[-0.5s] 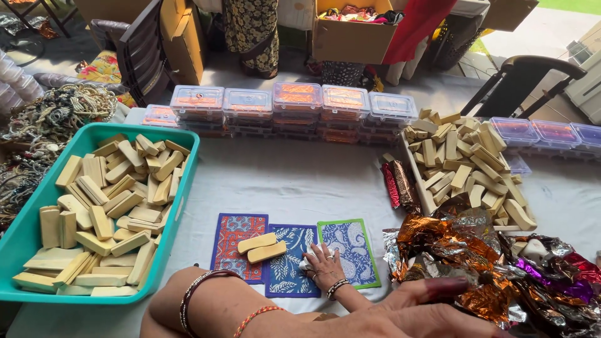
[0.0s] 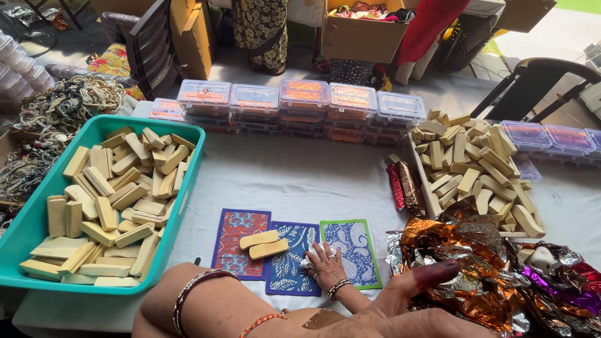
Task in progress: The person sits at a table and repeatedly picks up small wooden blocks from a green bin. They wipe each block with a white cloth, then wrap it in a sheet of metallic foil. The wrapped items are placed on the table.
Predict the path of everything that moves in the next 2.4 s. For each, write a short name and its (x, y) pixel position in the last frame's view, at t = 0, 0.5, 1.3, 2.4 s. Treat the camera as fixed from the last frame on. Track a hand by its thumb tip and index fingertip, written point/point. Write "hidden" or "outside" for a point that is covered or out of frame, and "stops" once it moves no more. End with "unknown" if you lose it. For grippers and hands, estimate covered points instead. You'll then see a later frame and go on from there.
small wooden block: (269, 249) (269, 249) (270, 250) (313, 230)
white cloth: (307, 262) (307, 262) (316, 262) (335, 226)
right hand: (308, 272)/(306, 254) (309, 273)/(306, 254) (314, 270)/(313, 257) (331, 219)/(333, 210)

